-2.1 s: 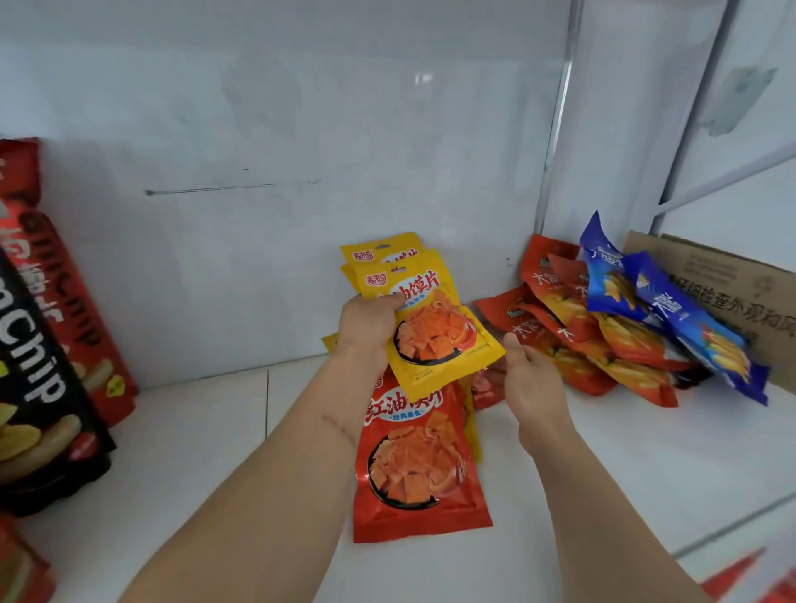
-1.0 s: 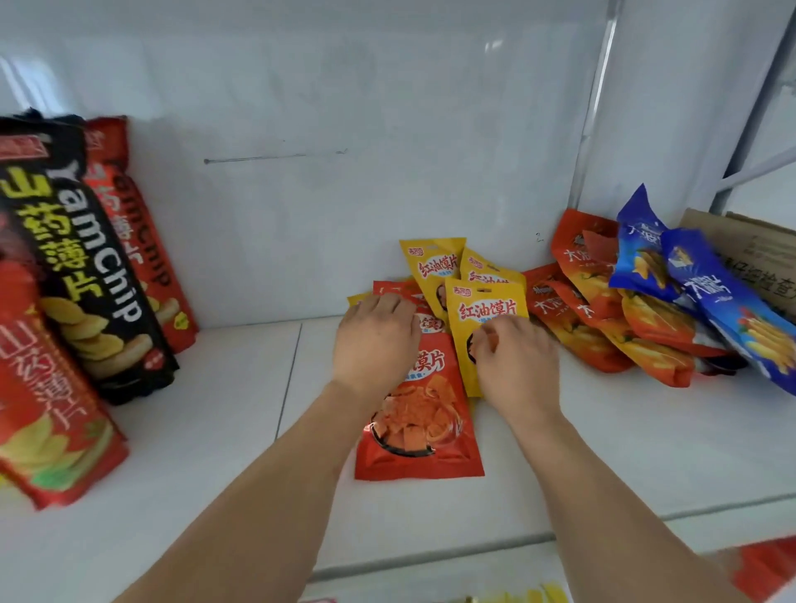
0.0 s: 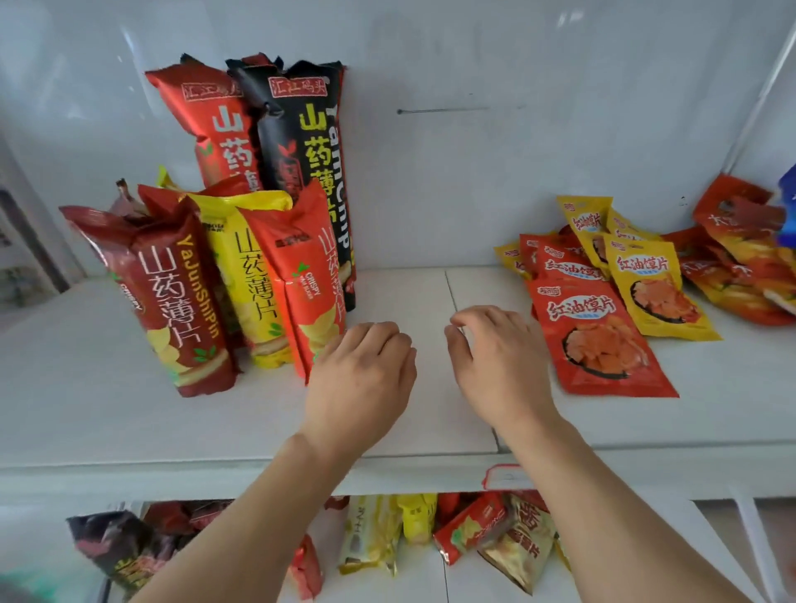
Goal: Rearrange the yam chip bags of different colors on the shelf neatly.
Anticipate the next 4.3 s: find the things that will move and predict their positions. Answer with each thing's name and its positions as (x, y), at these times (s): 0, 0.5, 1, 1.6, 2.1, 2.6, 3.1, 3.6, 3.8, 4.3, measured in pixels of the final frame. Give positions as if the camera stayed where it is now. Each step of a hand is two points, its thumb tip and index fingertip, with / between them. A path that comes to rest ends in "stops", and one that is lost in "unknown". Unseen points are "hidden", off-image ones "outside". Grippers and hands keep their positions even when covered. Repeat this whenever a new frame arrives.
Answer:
dark red yam chip bag: (168, 302) (168, 302) (162, 291) (178, 308) outside outside outside outside stops
small bright red yam chip bag: (302, 283) (302, 283) (285, 291) (239, 314) (52, 338) outside outside outside outside outside
left hand: (403, 344)/(397, 346) (250, 362)/(237, 340) (208, 344)/(124, 303) (201, 379)/(173, 335) (31, 421)/outside outside outside outside outside (116, 349)/(101, 307)
right hand: (453, 332)/(455, 328) (314, 339)/(361, 301) (265, 282)/(302, 252) (220, 299)/(265, 293) outside/(104, 275) outside outside outside/(44, 245) outside/(54, 275) (85, 299)/(108, 289)

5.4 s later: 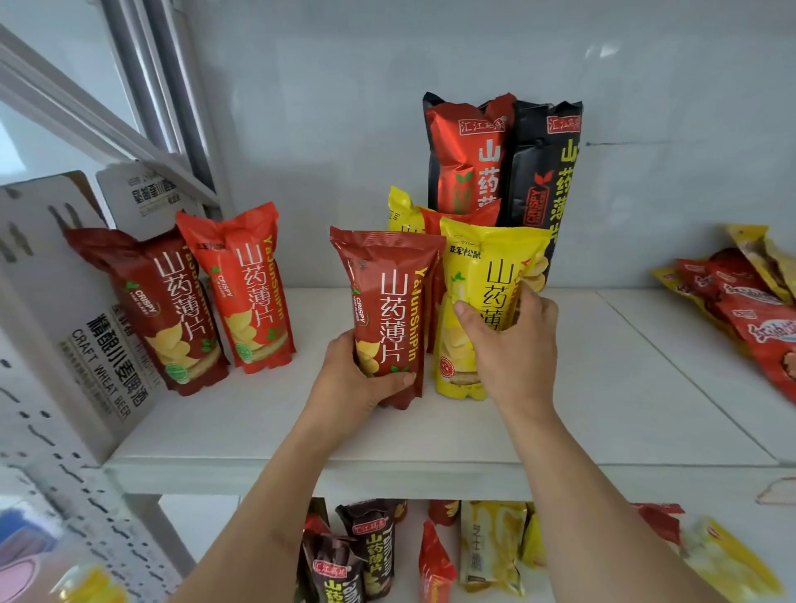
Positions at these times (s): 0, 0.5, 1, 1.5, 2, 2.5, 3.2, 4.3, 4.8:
dark red yam chip bag: (388, 315) (265, 327) (198, 329) (185, 322) (187, 345) stops
yellow yam chip bag: (483, 308) (368, 303) (294, 299) (283, 303) (275, 306) stops
yellow yam chip bag: (404, 214) (404, 214) (404, 214) (404, 214) (404, 214) (404, 214) (413, 260) (357, 272) (371, 284)
small bright red yam chip bag: (442, 236) (442, 236) (442, 236) (442, 236) (442, 236) (442, 236) (463, 267) (487, 296) (473, 307)
left hand: (412, 378)/(373, 334) (302, 392)/(257, 353) (241, 389)/(189, 358) (234, 399)/(148, 355) (322, 382)/(317, 365) (407, 298)/(377, 280) (421, 248)/(379, 243) (383, 267)/(318, 265) (389, 326)/(334, 313)
right hand: (460, 302)/(502, 279) (342, 294)/(376, 268) (268, 293)/(298, 268) (260, 315)/(318, 277) (349, 331)/(361, 310) (459, 287)/(508, 259) (439, 293)/(485, 265) (452, 312)/(489, 278) (441, 322)/(474, 289)

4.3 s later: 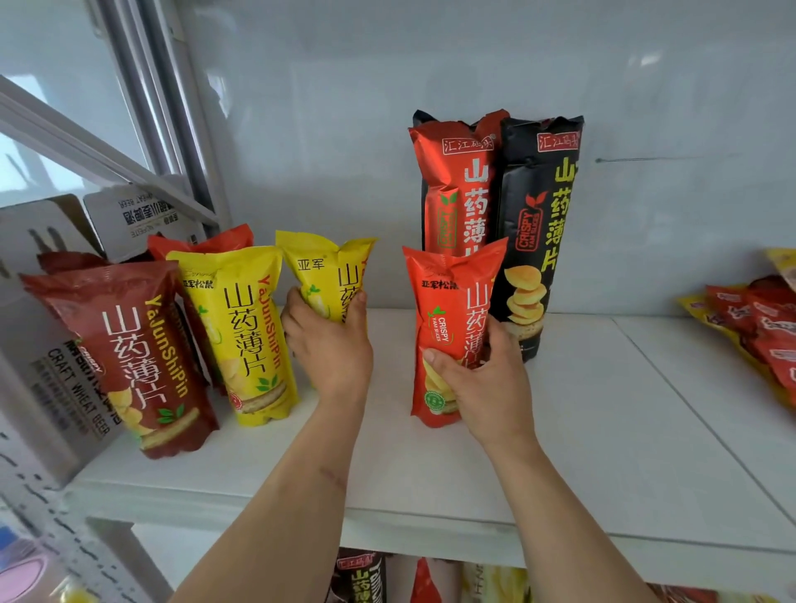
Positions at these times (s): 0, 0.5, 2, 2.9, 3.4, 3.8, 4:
yellow yam chip bag: (327, 298) (337, 313) stops
small bright red yam chip bag: (451, 333) (437, 341) (280, 357) stops
tall black YamChip bag: (535, 236) (535, 236) (535, 236) (532, 238) (547, 243) (606, 255) (623, 260)
tall red YamChip bag: (460, 205) (460, 205) (460, 205) (458, 239) (464, 238) (500, 242) (512, 243)
left hand: (359, 293)/(293, 290) (359, 357)/(304, 341) (397, 425)/(397, 418) (466, 285)/(410, 273) (470, 296)/(442, 280) (505, 303)/(473, 286) (521, 303)/(487, 284)
right hand: (425, 346)/(472, 308) (410, 357)/(453, 319) (420, 358)/(442, 332) (501, 297)/(556, 265) (518, 309)/(551, 275) (568, 330)/(601, 292) (584, 342)/(618, 303)

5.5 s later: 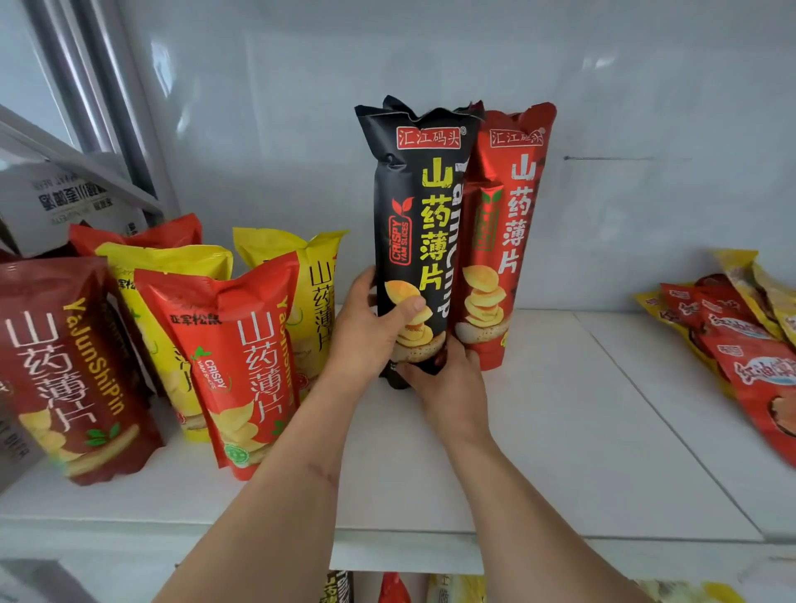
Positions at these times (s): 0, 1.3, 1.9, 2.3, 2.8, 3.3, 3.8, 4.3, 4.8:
tall red YamChip bag: (500, 239) (500, 239) (505, 222) (498, 227) (508, 230) (567, 235) (587, 236) (579, 233) (585, 228)
tall red YamChip bag: (473, 205) hidden (461, 110) (455, 110) (469, 110) (544, 111) (561, 115) (554, 112) (536, 215)
left hand: (424, 299)/(392, 267) (501, 322)/(454, 283) (494, 314)/(450, 287) (513, 315)/(458, 285) (525, 324)/(480, 287) (566, 328)/(527, 288) (577, 325)/(531, 282) (572, 328)/(533, 293) (515, 348)/(498, 326)
right hand: (399, 364)/(436, 326) (509, 253)/(539, 236) (499, 254)/(497, 223) (508, 249)/(492, 222) (521, 253)/(503, 229) (578, 259)/(552, 241) (589, 272)/(563, 250) (569, 275)/(564, 254) (562, 293)/(615, 280)

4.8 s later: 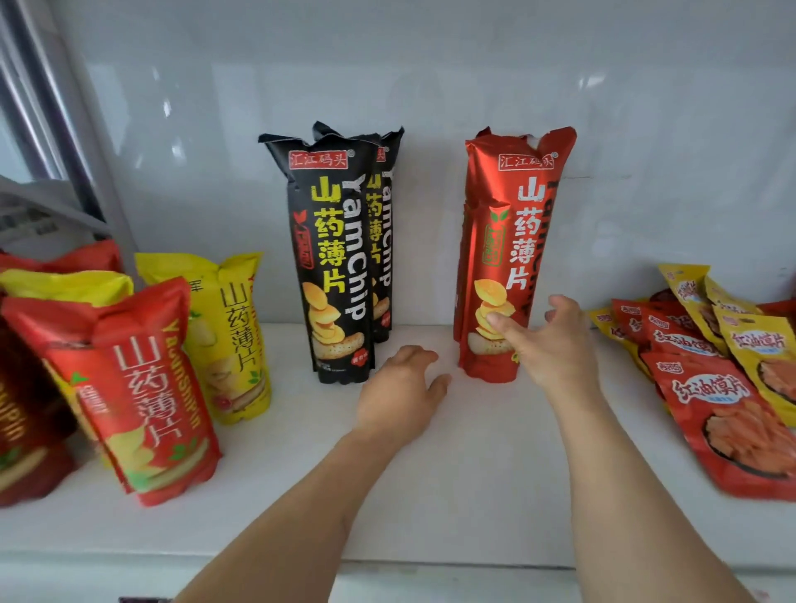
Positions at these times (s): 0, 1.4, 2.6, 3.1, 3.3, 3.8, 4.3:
tall black YamChip bag: (331, 257) (359, 258) (409, 253) (408, 250) (409, 247) (407, 259) (407, 259)
tall black YamChip bag: (379, 236) (326, 133) (374, 132) (366, 134) stops
left hand: (445, 368)/(434, 345) (376, 338)/(346, 296) (415, 344)/(408, 297) (407, 353)/(393, 318) (383, 357)/(365, 335) (318, 444)/(309, 439) (202, 496)/(191, 508)
right hand: (489, 312)/(550, 297) (344, 242)/(375, 193) (398, 246)/(416, 221) (397, 266)/(418, 254) (397, 315)/(412, 308) (367, 407)/(380, 390) (262, 464)/(279, 434)

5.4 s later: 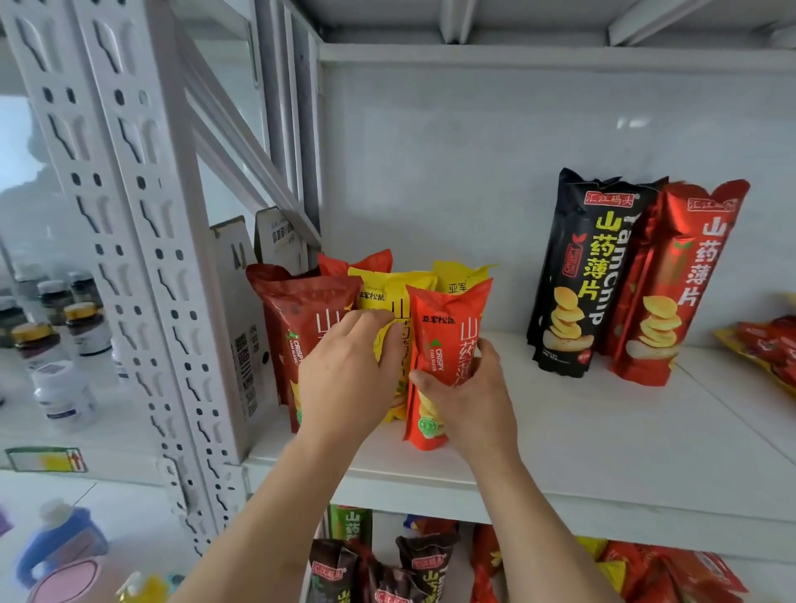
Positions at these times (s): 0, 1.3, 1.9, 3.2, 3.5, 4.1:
small bright red yam chip bag: (354, 265) (364, 269) (502, 182) (565, 323) (545, 324) (544, 320)
small bright red yam chip bag: (444, 361) (446, 370) (521, 363) (602, 380) (591, 379) (565, 366)
left hand: (395, 320)/(392, 320) (378, 247)/(363, 251) (492, 93)/(479, 106) (586, 271)/(528, 240) (556, 317)/(527, 301) (561, 318)/(521, 300)
right hand: (404, 364)/(463, 336) (423, 366)/(456, 339) (502, 363)/(528, 334) (589, 399)/(605, 367) (571, 428)/(588, 386) (552, 411)/(573, 376)

